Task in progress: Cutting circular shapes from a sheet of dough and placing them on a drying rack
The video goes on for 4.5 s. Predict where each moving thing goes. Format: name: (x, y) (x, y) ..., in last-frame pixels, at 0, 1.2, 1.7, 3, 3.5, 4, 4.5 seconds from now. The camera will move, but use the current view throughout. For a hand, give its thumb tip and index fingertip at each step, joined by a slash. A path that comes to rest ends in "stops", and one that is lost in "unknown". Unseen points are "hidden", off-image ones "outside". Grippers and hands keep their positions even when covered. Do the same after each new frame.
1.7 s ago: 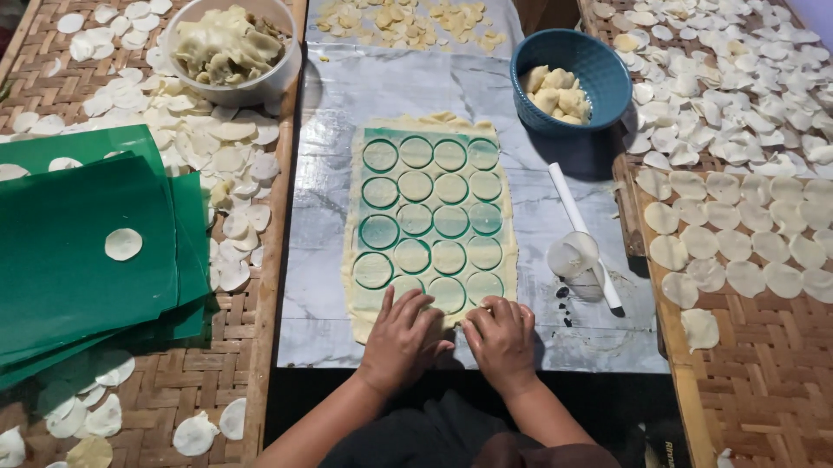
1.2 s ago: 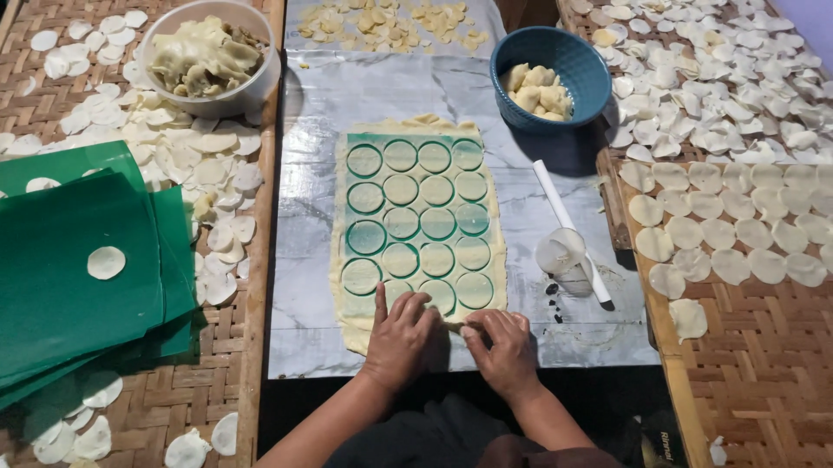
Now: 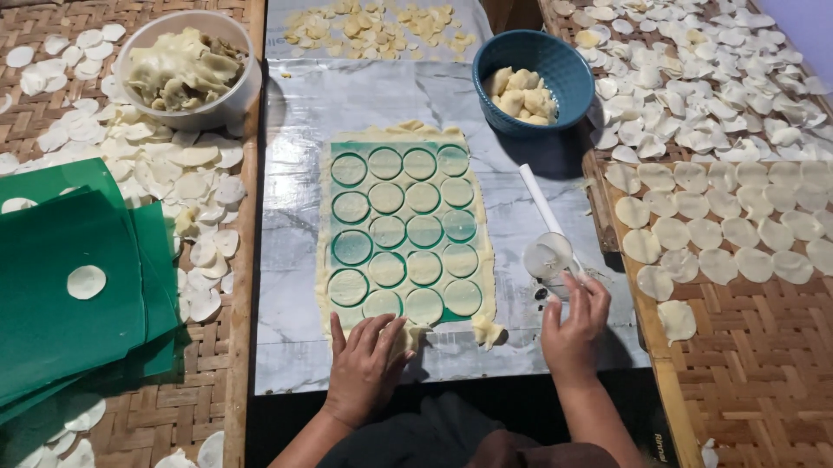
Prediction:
long dough trimming strip: (487, 292) (488, 268) (497, 224) (486, 183) (500, 194) (496, 205) (496, 205)
left hand: (409, 353)/(400, 315) (315, 276)/(292, 253) stops
right hand: (554, 302)/(563, 276) (499, 299)/(497, 279) (518, 214)/(517, 209) (489, 201)/(484, 184) (509, 167)/(498, 160) (494, 159)/(496, 161) (491, 153)/(481, 146)

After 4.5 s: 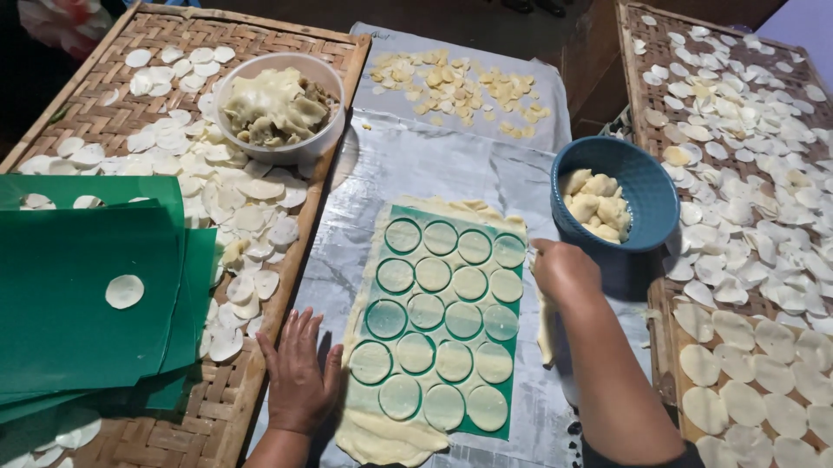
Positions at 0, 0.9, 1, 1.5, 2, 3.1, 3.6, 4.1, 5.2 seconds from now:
short dough trimming: (465, 209) (461, 210) (459, 211) (448, 198) (465, 207) (432, 201) (395, 195) (351, 159) (351, 223)
right hand: (544, 260)/(533, 247) (493, 216)/(502, 195) (488, 214)/(505, 204) (456, 183)/(451, 173) (478, 213)/(486, 207) (448, 202)/(459, 207) (414, 207)/(412, 192) (380, 172)/(373, 153) (369, 232)/(364, 217)

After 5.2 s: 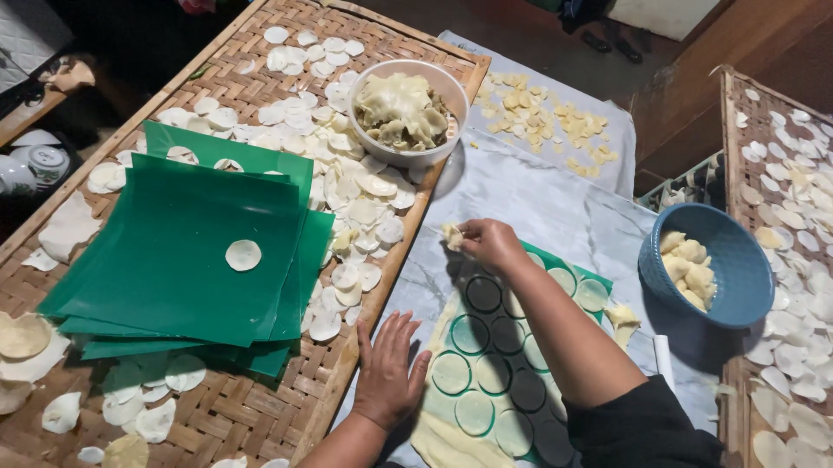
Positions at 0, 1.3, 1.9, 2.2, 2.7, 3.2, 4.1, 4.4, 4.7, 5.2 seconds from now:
short dough trimming: (452, 237) (434, 279) stops
wide dough trimming: (449, 445) (460, 455) outside (459, 459) (441, 445) (429, 418) (418, 368) (442, 292) (438, 314) (474, 233)
left hand: (428, 354)/(417, 323) (413, 358)/(407, 326) (465, 464)/(460, 416) outside/(459, 437) (412, 419)/(399, 378) (390, 410)/(391, 376) (402, 410)/(399, 374) stops
right hand: (465, 248)/(461, 232) outside/(533, 448) outside outside/(480, 465) outside (437, 439)/(437, 422) (425, 386)/(429, 383) (453, 302)/(450, 285) (452, 340)/(444, 313) (488, 220)/(485, 217)

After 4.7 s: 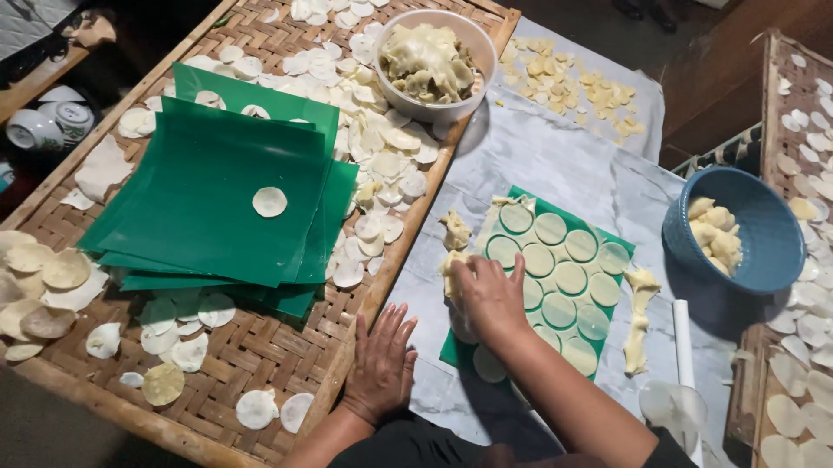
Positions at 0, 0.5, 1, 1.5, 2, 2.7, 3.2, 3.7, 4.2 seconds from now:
short dough trimming: (454, 230) (454, 230) (454, 230) (454, 230) (470, 196) (506, 160) (553, 162) (700, 244) (659, 291)
wide dough trimming: (452, 270) (492, 193) (486, 183) (484, 179) (478, 176) (503, 154) (549, 159) (698, 238) (657, 288)
right hand: (465, 293)/(458, 267) (506, 178)/(503, 175) (504, 173)/(488, 157) (496, 207)/(499, 202) (468, 177)/(479, 152) (520, 147)/(520, 143) (552, 180)/(557, 159) (694, 271)/(720, 237) (670, 309)/(688, 291)

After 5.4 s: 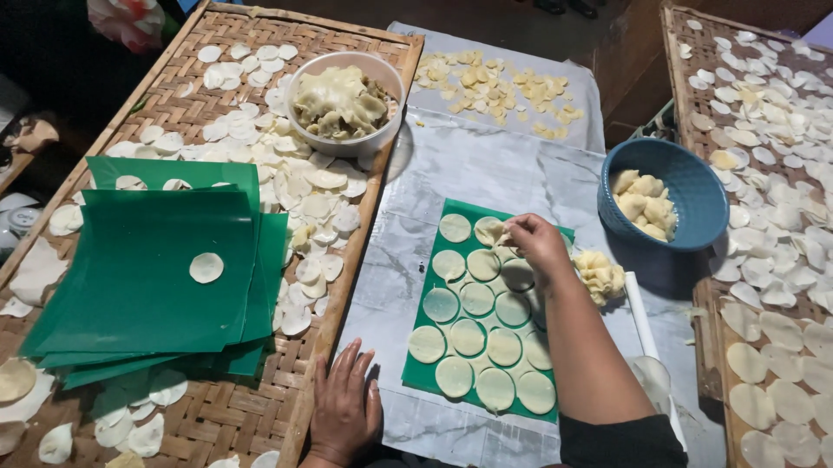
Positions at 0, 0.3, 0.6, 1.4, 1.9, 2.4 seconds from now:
small dough scrap: (500, 235) (498, 245) (498, 244) (611, 262) hidden hidden
right hand: (510, 229)/(506, 227) (504, 250)/(505, 247) (508, 246)/(509, 246) (627, 269)/(624, 270) (651, 279)/(642, 256) (510, 407)/(513, 378)

